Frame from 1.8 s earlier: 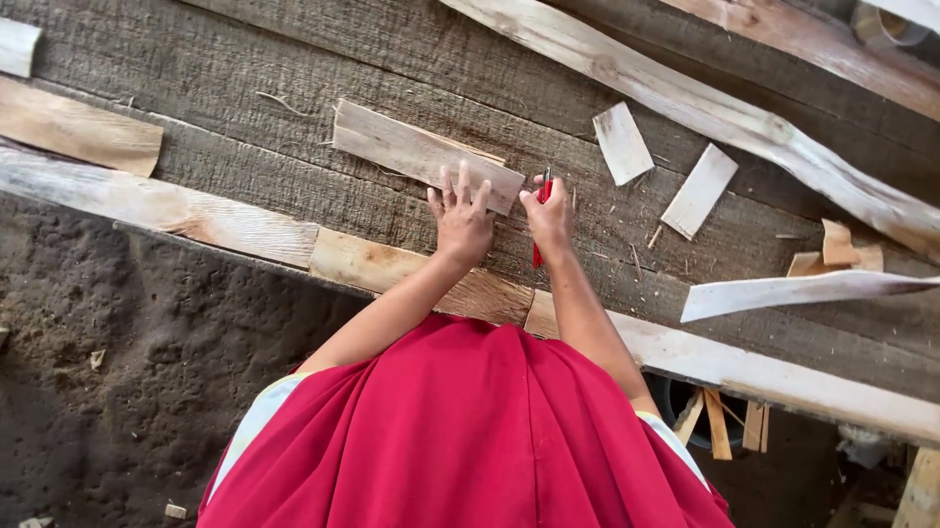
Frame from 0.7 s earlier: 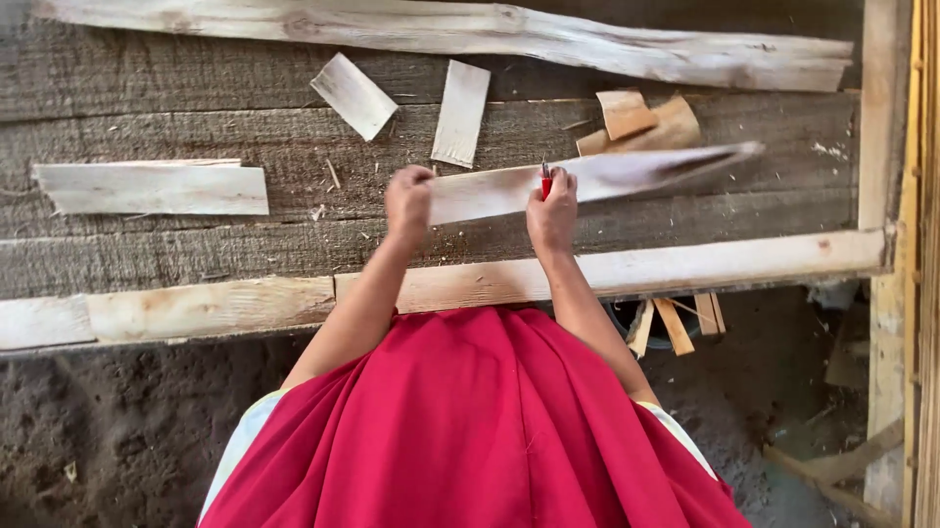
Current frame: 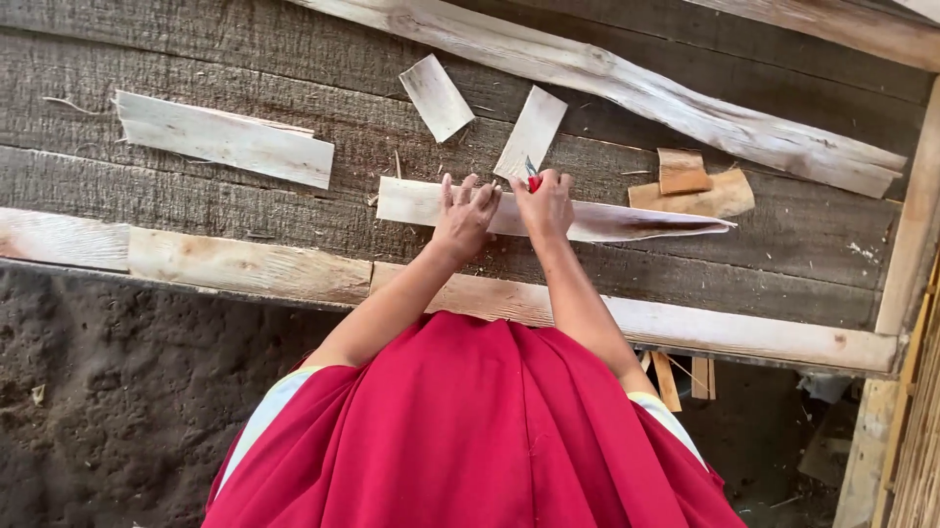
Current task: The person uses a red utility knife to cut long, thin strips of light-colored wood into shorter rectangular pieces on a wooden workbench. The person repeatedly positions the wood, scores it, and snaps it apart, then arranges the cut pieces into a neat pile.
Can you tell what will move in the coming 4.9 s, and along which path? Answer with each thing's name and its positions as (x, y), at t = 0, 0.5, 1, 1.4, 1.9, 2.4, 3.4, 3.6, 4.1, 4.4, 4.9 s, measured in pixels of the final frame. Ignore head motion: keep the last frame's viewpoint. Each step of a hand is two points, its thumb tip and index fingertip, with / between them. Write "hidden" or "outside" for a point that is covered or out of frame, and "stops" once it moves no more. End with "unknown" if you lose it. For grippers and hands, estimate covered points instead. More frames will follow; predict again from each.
red utility knife: (533, 182) (564, 154) (542, 234) (536, 229) (539, 228) (561, 237) (536, 256) (539, 258) (537, 248) (536, 244) (533, 235)
long pale wood strip: (536, 217) (492, 203) (492, 199) stops
small rectangular wood piece: (530, 135) (535, 117) (513, 194) (509, 197) stops
left hand: (492, 241)/(499, 193) (455, 223)/(463, 176) (505, 228)/(511, 188) (508, 230)/(509, 189) (506, 233)/(510, 190) stops
right hand: (513, 183)/(537, 185) (544, 155)/(555, 151) (521, 227)/(529, 225) (519, 230)/(527, 225) (518, 232)/(526, 227) (548, 225)/(563, 209) (524, 205)/(530, 204) (520, 195)/(530, 203) (531, 239)/(530, 238) (530, 251)/(528, 251) (524, 207)/(529, 210)

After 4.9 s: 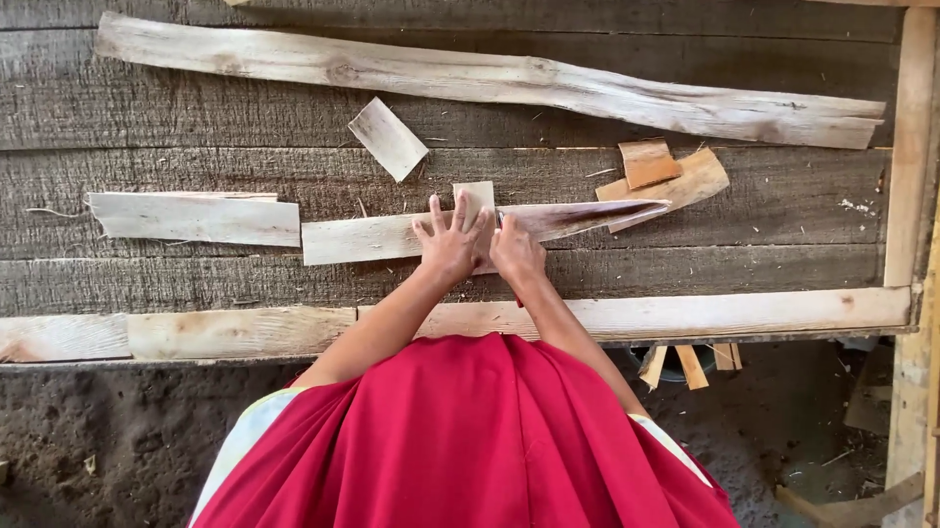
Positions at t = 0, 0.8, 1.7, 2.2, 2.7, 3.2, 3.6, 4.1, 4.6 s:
red utility knife: (508, 258) (517, 285) (510, 265) (507, 254) (539, 261) (541, 242) (540, 245) (494, 240) (524, 258)
long pale wood strip: (458, 230) (459, 230) (457, 233) (458, 232) (460, 232) (466, 241) (466, 255) (459, 251) (450, 243)
small rectangular wood piece: (474, 221) (477, 223) (476, 227) (474, 219) (557, 188) (552, 178) stops
left hand: (480, 261)/(484, 213) (479, 263)/(485, 217) (482, 264)/(484, 215) (481, 260)/(478, 209) (472, 257)/(475, 219) (488, 253)/(478, 246) (486, 257)/(473, 250) (470, 246)/(465, 237) (462, 231)/(461, 209)
right hand: (493, 233)/(501, 233) (490, 237)/(498, 232) (505, 272)/(508, 273) (487, 263)/(500, 261) (533, 238)/(543, 232) (534, 249)/(545, 242) (523, 254)/(540, 249) (506, 258)/(513, 246) (510, 240)/(513, 231)

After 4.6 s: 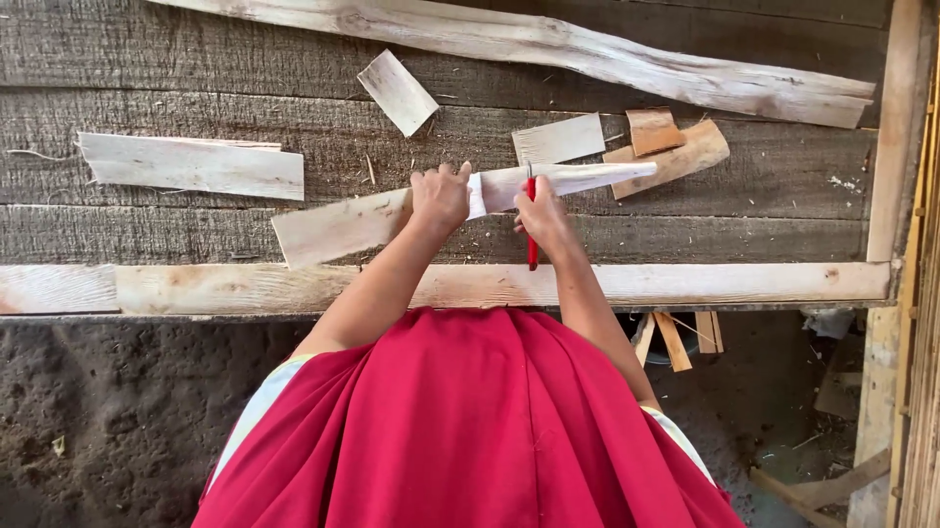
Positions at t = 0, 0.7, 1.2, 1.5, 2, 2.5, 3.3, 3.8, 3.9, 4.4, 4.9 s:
red utility knife: (530, 217) (496, 221) (493, 222) (497, 227) (500, 259) (495, 229) (498, 263) (495, 214) (494, 204) stops
long pale wood strip: (455, 202) (443, 207) (441, 207) (441, 205) (438, 207) (437, 200) (440, 200) (437, 204) (441, 201) (388, 213) (383, 214)
left hand: (468, 192)/(466, 170) (468, 192)/(462, 187) (467, 187)/(463, 187) (465, 185)/(462, 189) (470, 197)/(463, 180) (469, 184)/(460, 174) (472, 205)/(480, 185) (471, 214)/(467, 171) (468, 212)/(464, 173) (462, 213)/(461, 188) (466, 215)/(461, 179)
right hand: (518, 198)/(520, 191) (478, 194)/(489, 201) (478, 191)/(486, 200) (478, 195)/(488, 202) (488, 223)/(491, 229) (481, 201)/(487, 206) (489, 220)/(490, 223) (490, 227)/(495, 224) (485, 204)/(494, 188) (498, 208)/(489, 185) (485, 203)/(486, 204)

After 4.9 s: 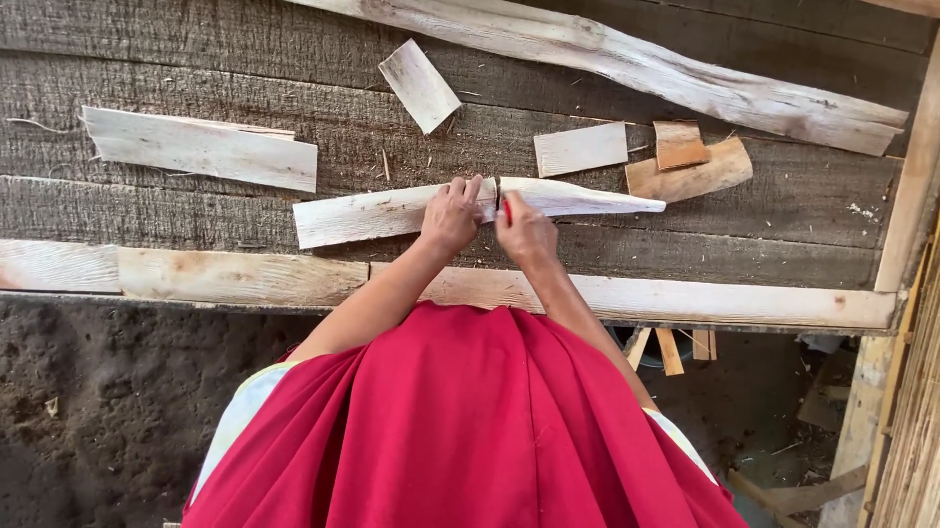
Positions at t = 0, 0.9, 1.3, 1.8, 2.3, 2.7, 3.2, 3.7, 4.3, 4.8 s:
red utility knife: (505, 211) (509, 228) (506, 229) (506, 231) (511, 243) (509, 263) (506, 232) (509, 240) (505, 242) (510, 271)
left hand: (479, 218)/(476, 182) (472, 213)/(488, 193) (469, 209)/(487, 194) (469, 207)/(485, 192) (474, 215)/(483, 198) (476, 220)/(479, 201) (477, 216)/(481, 203) (479, 218)/(480, 212) (479, 217)/(485, 202) (479, 220)/(484, 201)
right hand: (500, 211)/(501, 211) (492, 199)/(500, 201) (488, 200)/(496, 202) (489, 201)/(497, 203) (489, 208)/(497, 210) (493, 222)/(498, 226) (488, 202)/(498, 205) (488, 208)/(496, 210) (489, 209)/(494, 210) (494, 235)/(496, 236)

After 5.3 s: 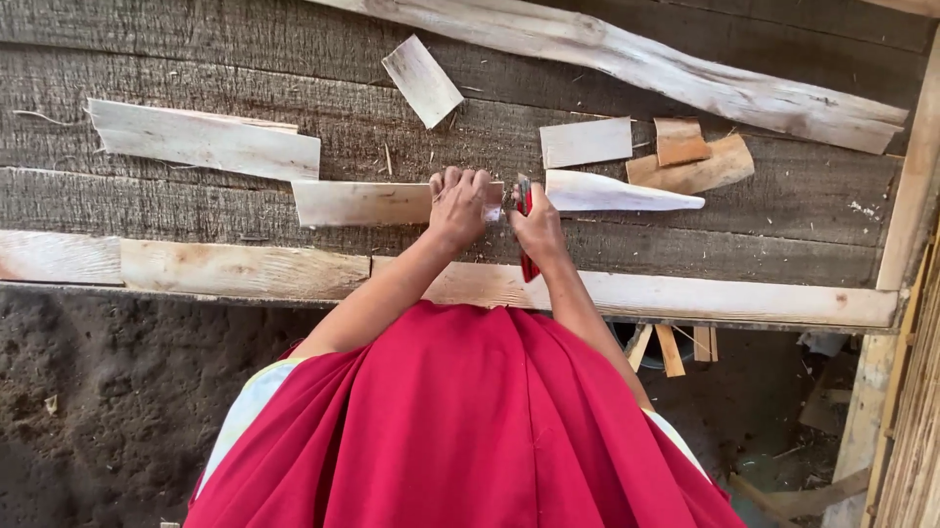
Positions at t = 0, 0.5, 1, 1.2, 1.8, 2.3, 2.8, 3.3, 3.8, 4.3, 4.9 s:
red utility knife: (524, 227) (535, 183) (552, 211) (574, 166) (582, 136) (592, 162) (461, 157) (404, 134) (442, 139) (420, 161) (411, 162)
long pale wood strip: (397, 202) (364, 144) (357, 145) (357, 145) (357, 145) (357, 145) (357, 145) (357, 134) (422, 132) (370, 163) (406, 181)
tapered white wood offcut: (618, 194) (624, 197) (604, 226) (589, 231) (597, 228) stops
small rectangular wood piece: (586, 142) (586, 142) (586, 142) (586, 142) (591, 153) (529, 161) (401, 168) (390, 168) (401, 137) (401, 191) (406, 220)
pale wood strip with ragged end: (206, 142) (206, 142) (206, 142) (206, 142) (206, 142) (206, 142) (206, 142) (206, 142) (223, 138) (215, 138) (180, 130)
left hand: (482, 210)/(481, 195) (463, 198)/(473, 178) (504, 210)/(517, 194) (523, 219)/(527, 212) (544, 200)/(542, 198) (482, 164)/(484, 151) (349, 161)/(322, 135) (286, 172)/(264, 164) (296, 180)/(282, 175) (277, 175)/(257, 172) (234, 178)/(229, 174)
right hand: (511, 213)/(515, 199) (539, 202)/(538, 175) (563, 235)/(552, 214) (574, 194)/(574, 173) (590, 155)/(584, 149) (570, 165)/(600, 127) (450, 172)/(458, 141) (392, 157)/(394, 136) (447, 148)/(448, 153) (409, 190)/(410, 180) (408, 194)/(413, 181)

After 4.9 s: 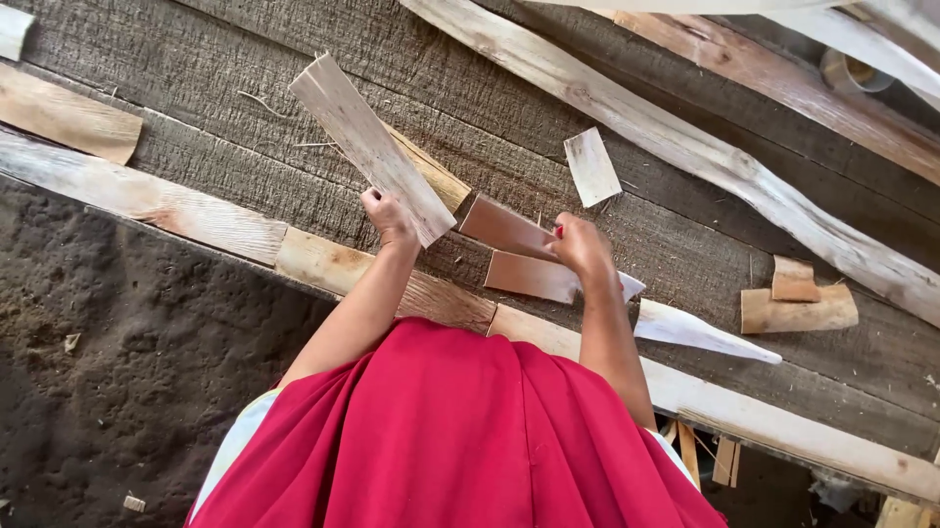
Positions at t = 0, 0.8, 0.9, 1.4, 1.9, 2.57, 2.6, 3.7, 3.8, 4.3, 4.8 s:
red utility knife: (558, 230) (486, 193) (483, 220) (353, 173) (258, 145) (192, 82) (182, 84) outside outside outside outside
long pale wood strip: (536, 242) (395, 196) (386, 189) (254, 158) (196, 124) (144, 9) (143, 2) outside stops
pale wood strip with ragged end: (373, 150) (333, 127) (322, 118) (159, 76) (62, 12) outside outside outside stops
tan grainy wood strip: (429, 170) (407, 157) (394, 148) (202, 56) (72, 65) outside outside outside outside outside outside
left hand: (392, 199)/(387, 194) (372, 191)/(362, 187) (363, 189)/(352, 183) (202, 145)/(199, 133) (139, 113)/(147, 114) (114, 17)/(124, 15) (114, 14)/(127, 10) outside outside outside outside
right hand: (546, 257)/(553, 247) (462, 202)/(482, 191) (454, 194)/(483, 179) (331, 126)/(357, 121) (219, 108)/(249, 92) (174, 37)/(203, 27) (167, 37)/(197, 27) outside outside outside outside

